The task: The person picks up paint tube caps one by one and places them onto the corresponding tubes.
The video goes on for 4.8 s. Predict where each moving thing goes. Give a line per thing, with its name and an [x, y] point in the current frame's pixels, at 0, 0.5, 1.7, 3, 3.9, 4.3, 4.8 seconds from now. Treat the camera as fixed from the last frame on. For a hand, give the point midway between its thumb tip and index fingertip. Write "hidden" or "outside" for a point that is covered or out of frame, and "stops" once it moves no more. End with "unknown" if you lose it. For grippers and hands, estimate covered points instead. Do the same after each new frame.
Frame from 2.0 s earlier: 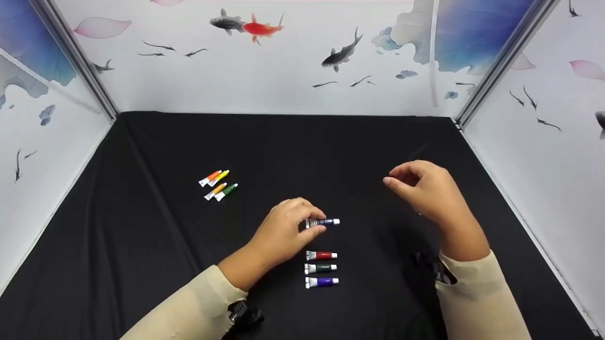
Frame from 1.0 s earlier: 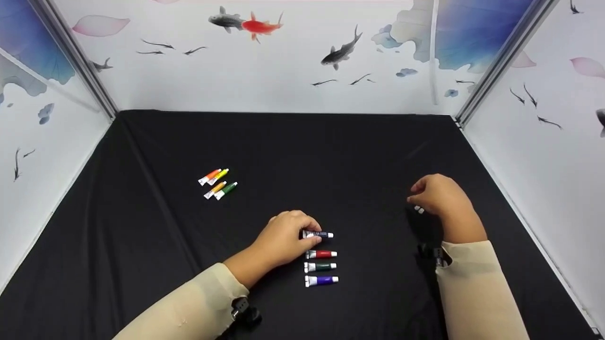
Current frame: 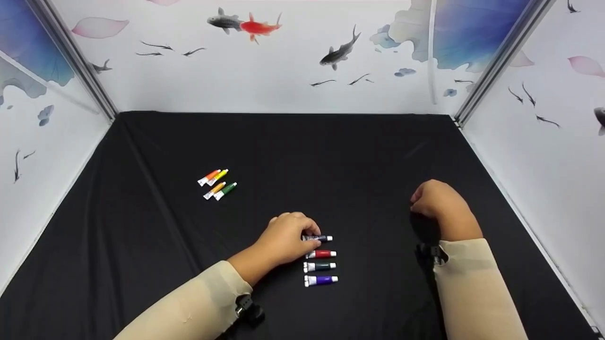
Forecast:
bright green paint tube: [225, 191] [225, 191] hidden [234, 188] [277, 189] [291, 193] [302, 195]
left hand: [324, 239] [324, 238] [247, 188] [246, 186] [288, 190] [303, 194] [313, 196]
right hand: [416, 208] [417, 206] [396, 195] [370, 195] [359, 194] [353, 194] [347, 197]

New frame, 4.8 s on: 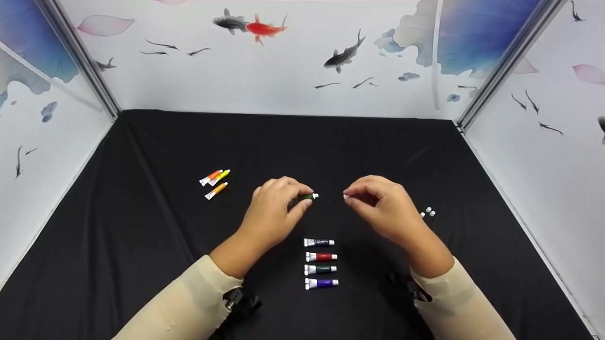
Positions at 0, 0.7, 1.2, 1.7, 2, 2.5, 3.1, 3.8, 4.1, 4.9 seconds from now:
bright green paint tube: [305, 197] [315, 202] [320, 205] stops
small white cap: [345, 196] [340, 200] [336, 204] [333, 206] stops
left hand: [315, 198] [324, 205] [329, 208] stops
right hand: [350, 200] [345, 203] [341, 207] [339, 210] [339, 210] [337, 210] [341, 209] [338, 203] [338, 209] [338, 211]

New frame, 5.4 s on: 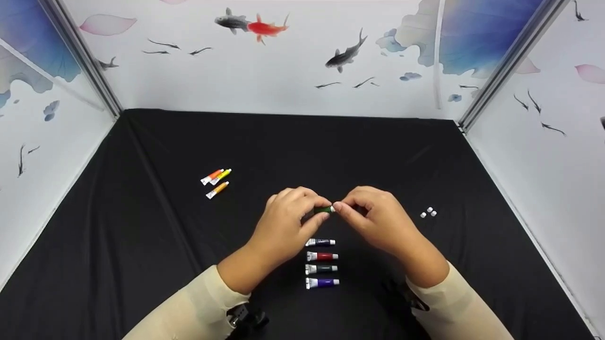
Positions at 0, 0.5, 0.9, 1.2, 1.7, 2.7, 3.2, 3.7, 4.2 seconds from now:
bright green paint tube: [322, 210] [323, 209] [323, 208] [322, 209] [322, 209] [323, 211] [323, 210] [321, 216] [322, 224]
small white cap: [334, 209] [333, 208] [334, 208] [334, 208] [333, 208] [334, 209] [334, 209] [333, 215] [332, 223]
left hand: [333, 211] [332, 210] [332, 210] [332, 210] [334, 212] [334, 212] [332, 212] [331, 218] [331, 225]
right hand: [341, 212] [340, 204] [338, 210] [338, 210] [339, 212] [339, 213] [346, 204] [366, 192] [385, 196]

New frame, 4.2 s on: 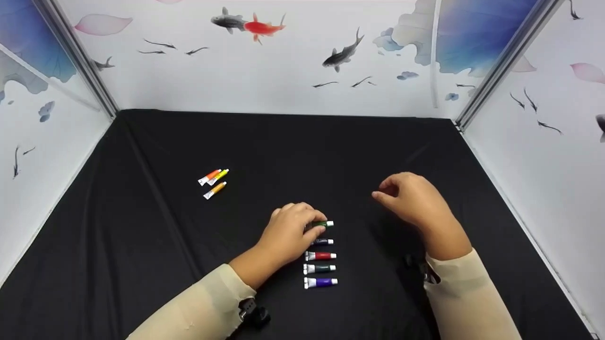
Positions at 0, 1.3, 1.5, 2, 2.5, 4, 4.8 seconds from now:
left hand: [329, 225] [329, 233] [328, 233] [328, 232] [325, 227] [233, 186] [231, 188]
right hand: [382, 195] [418, 211] [419, 213] [425, 215] [425, 210] [367, 205] [359, 204]

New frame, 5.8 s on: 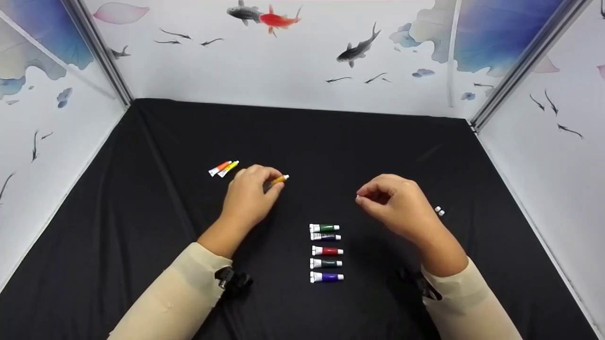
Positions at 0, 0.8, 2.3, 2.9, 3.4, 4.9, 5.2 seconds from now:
ochre yellow paint tube: [277, 180] [310, 192] [328, 209] stops
small white cap: [358, 196] [354, 197] [342, 208] stops
left hand: [286, 182] [318, 194] [337, 211] stops
right hand: [363, 201] [358, 202] [346, 211] [347, 210] [352, 212] [345, 213] [347, 215]

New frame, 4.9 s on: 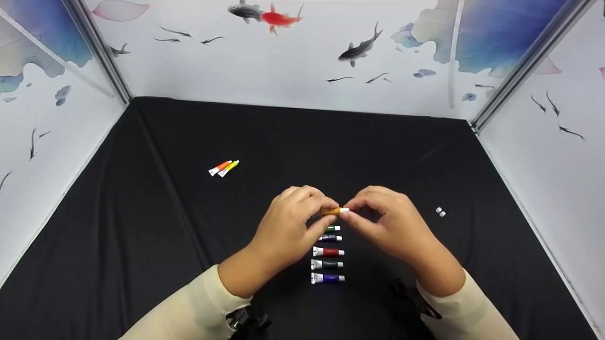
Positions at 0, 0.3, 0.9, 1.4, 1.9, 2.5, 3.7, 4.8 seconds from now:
small white cap: [344, 212] [343, 211] [345, 211] [345, 210] [344, 211] hidden [333, 201] [335, 213]
right hand: [347, 214] [349, 216] [345, 211] [347, 213] [346, 213] [347, 216] [377, 191] [431, 190]

